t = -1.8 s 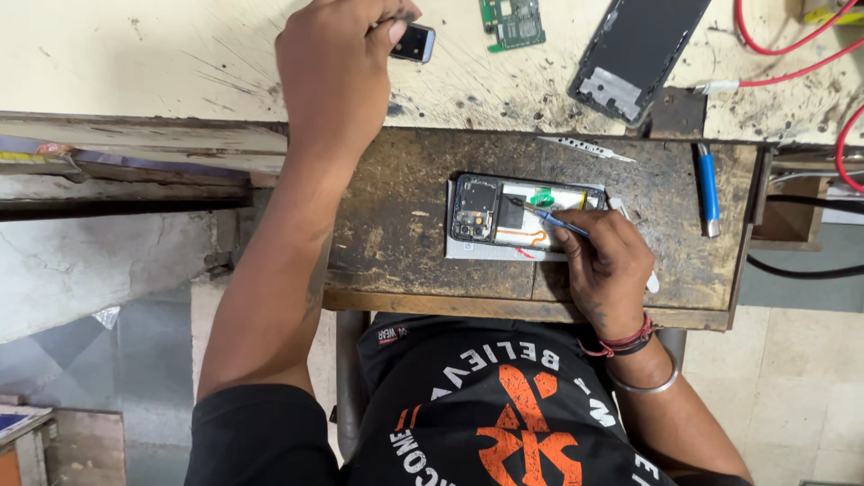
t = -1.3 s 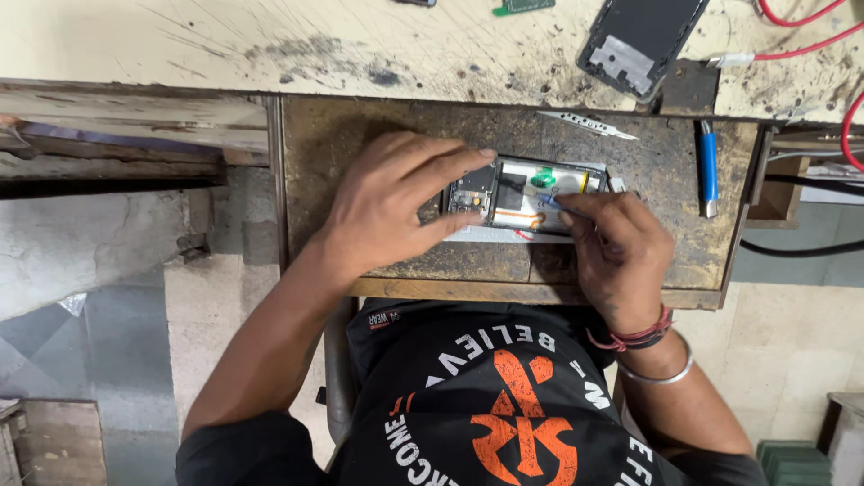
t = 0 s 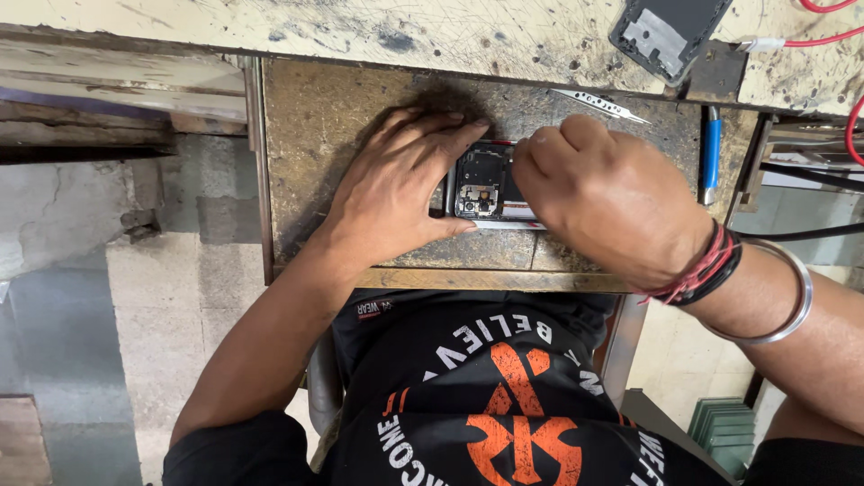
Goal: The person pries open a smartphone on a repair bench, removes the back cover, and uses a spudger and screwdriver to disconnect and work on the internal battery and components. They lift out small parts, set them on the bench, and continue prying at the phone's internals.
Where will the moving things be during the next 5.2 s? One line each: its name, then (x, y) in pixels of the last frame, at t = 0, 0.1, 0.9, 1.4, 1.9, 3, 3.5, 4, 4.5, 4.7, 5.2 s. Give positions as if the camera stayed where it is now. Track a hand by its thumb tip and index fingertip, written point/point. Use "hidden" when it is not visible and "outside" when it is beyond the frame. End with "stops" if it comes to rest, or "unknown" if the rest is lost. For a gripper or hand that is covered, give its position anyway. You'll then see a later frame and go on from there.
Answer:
small blue precision screwdriver: hidden hidden hidden hidden hidden hidden (586, 166) (569, 173) (563, 170) stops
left hand: (471, 232)/(477, 119) (471, 232)/(476, 120) (471, 232)/(476, 120) (473, 234)/(476, 120) (473, 233)/(476, 117) (469, 237)/(477, 123) (477, 155)/(487, 142) (476, 143)/(476, 136) (463, 68)/(457, 63) outside outside
right hand: (562, 176)/(554, 166) (567, 173)/(542, 154) (547, 182)/(540, 166) (536, 167)/(550, 162) (535, 162)/(547, 154) (560, 185)/(538, 170) (579, 172)/(578, 159) (564, 180)/(567, 171) stops

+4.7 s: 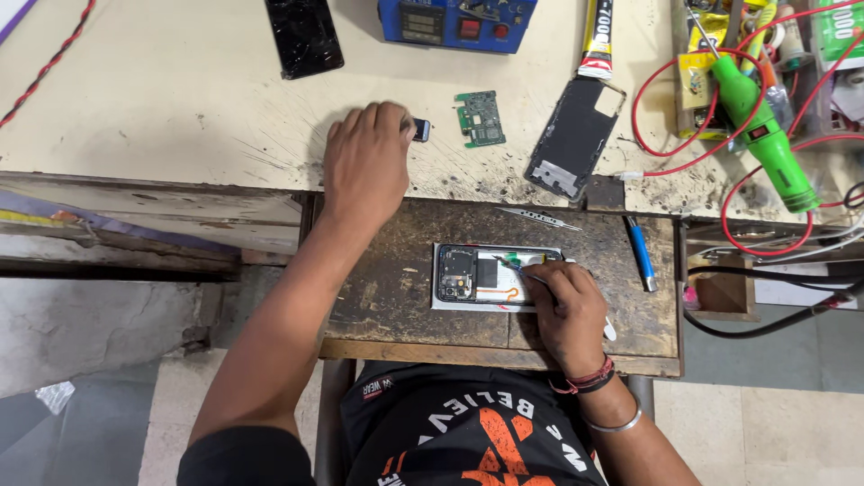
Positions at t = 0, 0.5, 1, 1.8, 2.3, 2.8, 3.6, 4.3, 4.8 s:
small blue precision screwdriver: (528, 273) (529, 276) (531, 278) (484, 255) hidden hidden hidden hidden hidden
pale wooden drawer: (162, 213) (162, 213) (162, 213) (162, 213) (162, 213) (163, 221) (136, 240) (149, 262) (149, 262)
left hand: (408, 131)/(399, 128) (402, 114)/(418, 109) (455, 287)/(449, 229) (455, 322)/(451, 236) (452, 321)/(449, 241) (204, 208)/(171, 196) (112, 235)/(149, 235) (461, 310)/(435, 219) (466, 319)/(458, 233)
right hand: (532, 281)/(531, 273) (531, 283)/(530, 274) (537, 285)/(535, 275) (509, 267)/(489, 251) (472, 273)/(478, 265) (481, 269)/(477, 261) (487, 265)/(489, 262) (490, 258)/(488, 249) (489, 258)/(488, 255)

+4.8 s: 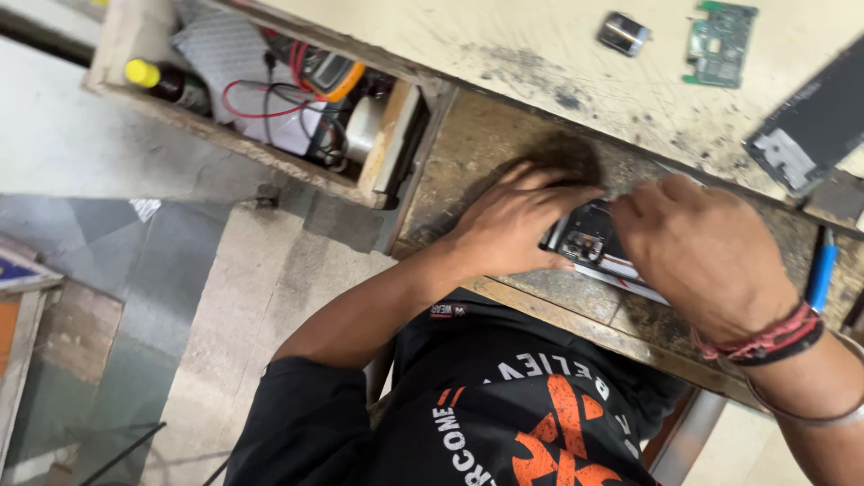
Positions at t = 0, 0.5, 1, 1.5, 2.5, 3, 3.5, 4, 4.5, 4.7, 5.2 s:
small blue precision screwdriver: hidden hidden (658, 234) (652, 257) (642, 253) (642, 255) (644, 255) (644, 255) (644, 254) (645, 252) (655, 256)
left hand: (566, 280)/(597, 185) (562, 281)/(591, 190) (578, 208)/(579, 210) (582, 211)/(580, 204) (574, 206)/(577, 198) (564, 208)/(574, 200) (573, 214)/(578, 205) (616, 168)/(605, 170) (635, 22)/(652, 17) (640, 18)/(655, 15) (370, 172)/(357, 133)
right hand: (639, 230)/(639, 226) (641, 241)/(637, 231) (674, 251)/(671, 238) (649, 264)/(657, 252) (642, 266)/(650, 249) (644, 267)/(649, 249) (642, 267)/(651, 250) (645, 270)/(651, 249) (645, 268)/(652, 250) (646, 266)/(653, 250) (649, 262)/(658, 250)

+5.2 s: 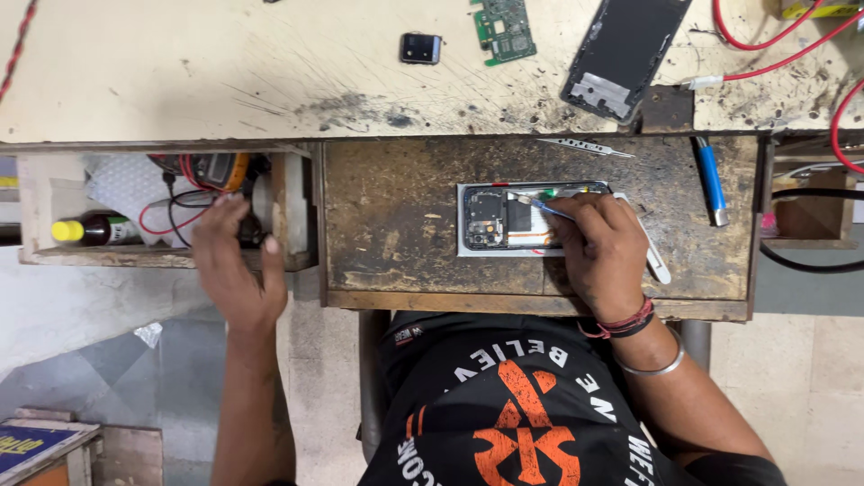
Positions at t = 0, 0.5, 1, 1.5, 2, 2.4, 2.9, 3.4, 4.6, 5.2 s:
small blue precision screwdriver: (556, 211) (554, 212) (557, 215) (557, 217) (555, 236) (543, 235) hidden hidden (523, 227) (523, 221)
pale wooden drawer: (162, 216) (156, 212) (182, 176) (194, 173) (243, 181) stops
left hand: (272, 234)/(248, 206) (256, 239)/(184, 202) (257, 149)/(200, 83) (254, 136)/(213, 101) (494, 276)/(480, 178) (498, 272)/(484, 180) (498, 270)/(486, 178) (495, 268)/(486, 179) (492, 271)/(490, 184) (485, 229)/(483, 219)
right hand: (555, 218)/(556, 205) (553, 217)/(555, 205) (555, 220)/(558, 209) (560, 223)/(560, 214) (580, 252)/(554, 229) (576, 253)/(542, 226) (551, 240)/(563, 241) (550, 235)/(557, 232) (556, 248)/(523, 230) (533, 229)/(523, 213)

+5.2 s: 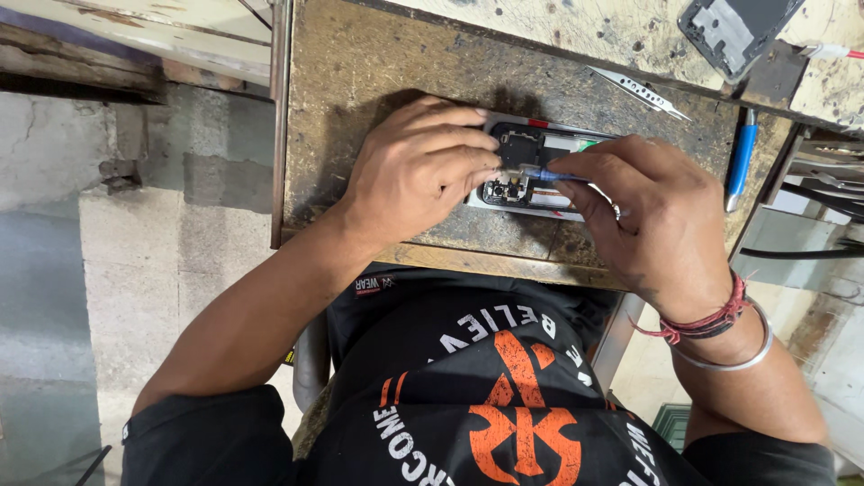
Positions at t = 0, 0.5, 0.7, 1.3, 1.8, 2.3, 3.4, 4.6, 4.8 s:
small blue precision screwdriver: (559, 175) (557, 165) (549, 166) (540, 166) hidden hidden hidden (551, 153) (562, 152)
left hand: (494, 172)/(495, 159) (486, 147)/(497, 147) (475, 155)/(494, 145) (475, 150)/(498, 139) (463, 170)/(494, 141) (474, 154)/(498, 137) (473, 157)/(500, 137) (485, 146)/(500, 126) (477, 143)/(495, 123)
right hand: (567, 186)/(564, 165) (565, 174)/(565, 157) (565, 177)/(558, 161) (570, 180)/(546, 158) (544, 186)/(553, 183) (542, 192)/(551, 187) (553, 179)/(542, 159) (546, 161)/(548, 143) (559, 163)/(563, 145)

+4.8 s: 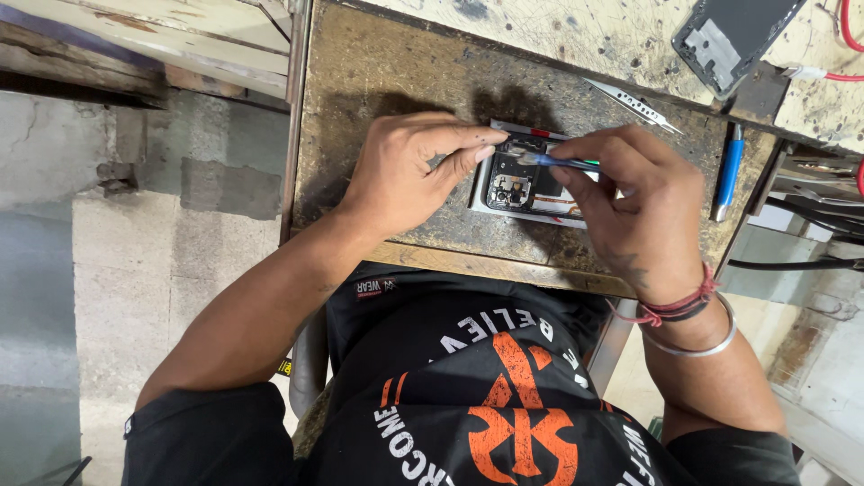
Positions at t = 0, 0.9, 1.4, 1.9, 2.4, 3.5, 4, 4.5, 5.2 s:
small blue precision screwdriver: (563, 162) (535, 201) hidden hidden hidden hidden (556, 193) (607, 196) (613, 196)
left hand: (483, 152)/(500, 134) (488, 173)/(505, 165) (484, 173)/(506, 165) (482, 173)/(502, 161) (474, 177)/(502, 161) (472, 168)/(504, 158) (491, 174)/(503, 161) (527, 149)/(538, 129) outside
right hand: (560, 172)/(564, 155) (564, 222)/(540, 194) (545, 222)/(551, 213) (527, 231)/(533, 218) (539, 220)/(537, 205) (553, 217)/(538, 196) (565, 202)/(559, 186) (598, 202)/(607, 189) (616, 207)/(627, 201)

